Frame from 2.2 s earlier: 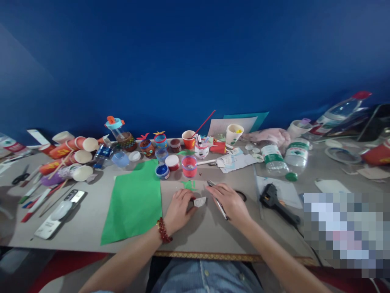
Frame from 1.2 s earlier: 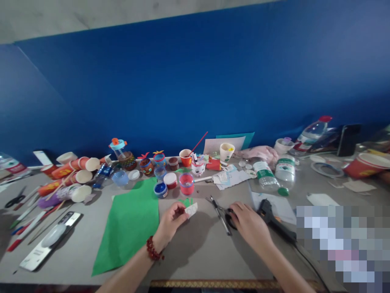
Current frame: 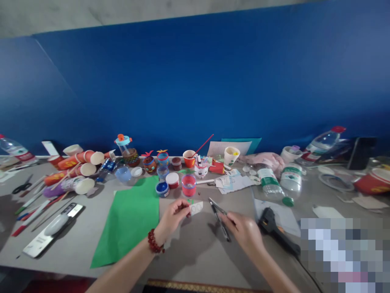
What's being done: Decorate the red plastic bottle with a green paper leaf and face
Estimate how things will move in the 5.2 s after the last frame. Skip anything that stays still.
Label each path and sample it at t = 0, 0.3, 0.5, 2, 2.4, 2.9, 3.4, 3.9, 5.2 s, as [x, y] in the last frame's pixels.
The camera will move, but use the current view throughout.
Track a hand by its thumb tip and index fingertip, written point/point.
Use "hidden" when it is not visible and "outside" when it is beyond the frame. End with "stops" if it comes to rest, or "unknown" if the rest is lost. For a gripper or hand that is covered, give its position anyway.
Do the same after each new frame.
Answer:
small white paper cutout: [196, 208] [195, 209] [195, 210] [198, 219] stops
black and clear pen: [222, 225] [222, 225] [222, 225] [223, 223] [219, 218] [215, 219] [215, 219] [215, 219] [225, 207]
left hand: [193, 208]/[190, 210] [191, 207]/[189, 212] [191, 208]/[189, 213] [189, 219]/[193, 218] [191, 225]/[193, 219] stops
right hand: [222, 214]/[231, 228] [232, 212]/[231, 214] [231, 216]/[232, 216] [209, 215]/[208, 217] [209, 221]/[206, 224] [205, 220]/[205, 225] [205, 221]/[205, 226] [205, 221]/[204, 226] [227, 205]/[215, 195]

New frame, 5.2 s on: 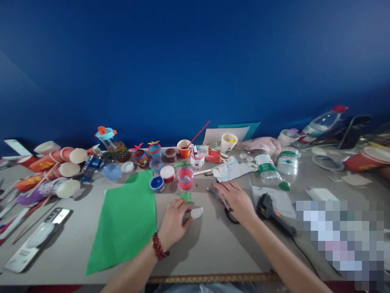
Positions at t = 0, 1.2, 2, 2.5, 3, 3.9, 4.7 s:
black and clear pen: [223, 198] [219, 191] stops
left hand: [190, 218]/[191, 213] [187, 217]/[192, 212] [189, 216]/[192, 212] [190, 216]/[193, 212] [190, 216]/[192, 211] [189, 216]/[193, 210] [188, 210]/[189, 201]

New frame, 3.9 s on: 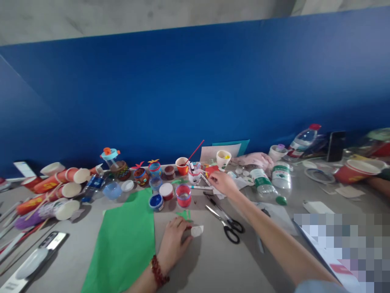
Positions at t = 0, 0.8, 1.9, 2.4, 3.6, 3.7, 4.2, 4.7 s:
white marker with black tip: hidden [216, 193] [253, 211] [214, 228] [213, 231] stops
white marker cap: hidden [204, 173] hidden [172, 220] stops
left hand: [188, 236]/[192, 230] [186, 227]/[187, 218] [177, 233]/[176, 239] [196, 240]/[195, 227] [194, 237]/[194, 231] stops
right hand: [211, 178]/[210, 180] [205, 178]/[203, 175] [232, 207]/[235, 212] [204, 229]/[203, 231] [202, 232]/[202, 235] stops

